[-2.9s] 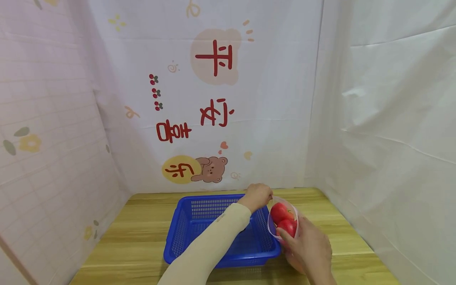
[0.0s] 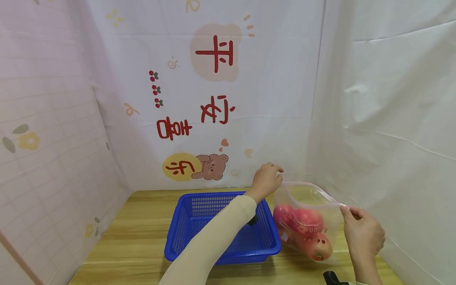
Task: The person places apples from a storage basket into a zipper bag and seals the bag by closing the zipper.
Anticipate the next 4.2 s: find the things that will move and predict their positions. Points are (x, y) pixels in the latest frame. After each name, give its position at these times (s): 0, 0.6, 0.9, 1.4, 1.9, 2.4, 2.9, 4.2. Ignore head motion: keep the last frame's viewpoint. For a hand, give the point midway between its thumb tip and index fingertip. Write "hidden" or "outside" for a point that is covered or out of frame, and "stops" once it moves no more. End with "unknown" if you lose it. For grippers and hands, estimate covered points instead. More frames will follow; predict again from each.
left hand: (284, 175) (313, 186) (327, 193) (339, 197) (344, 201) (342, 208) (342, 208) (335, 207)

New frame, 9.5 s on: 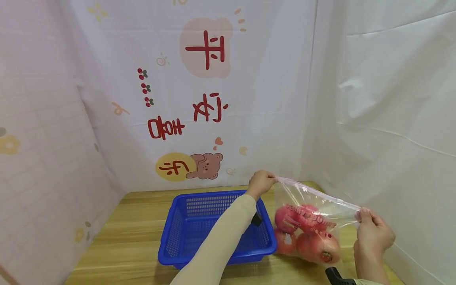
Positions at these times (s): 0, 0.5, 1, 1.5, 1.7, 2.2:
clear zipper bag of apples: (311, 223) (312, 223) (317, 230) (318, 232) (318, 230) (315, 226)
left hand: (280, 182) (286, 175) (343, 205) (345, 217) (342, 215) (334, 207)

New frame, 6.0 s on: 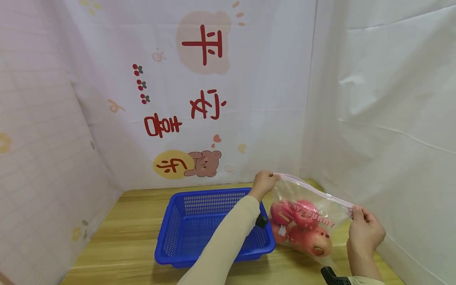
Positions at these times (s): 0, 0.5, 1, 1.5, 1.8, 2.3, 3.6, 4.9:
clear zipper bag of apples: (307, 219) (310, 222) (311, 222) (314, 223) (313, 222) (314, 221) (316, 222) (302, 227)
left hand: (279, 180) (320, 181) (335, 201) (331, 201) (320, 195) (301, 187) (279, 186) (259, 187)
right hand: (358, 207) (359, 205) (359, 205) (362, 210) (366, 210) (367, 210) unknown

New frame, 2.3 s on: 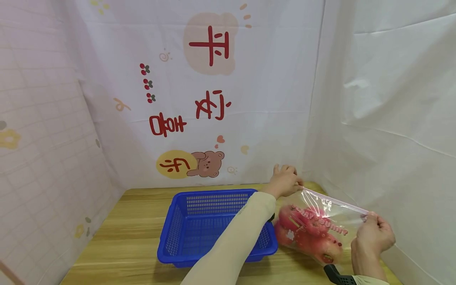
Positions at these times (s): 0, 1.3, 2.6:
clear zipper bag of apples: (317, 224) (319, 225) (305, 229)
left hand: (305, 189) (282, 188) (263, 189)

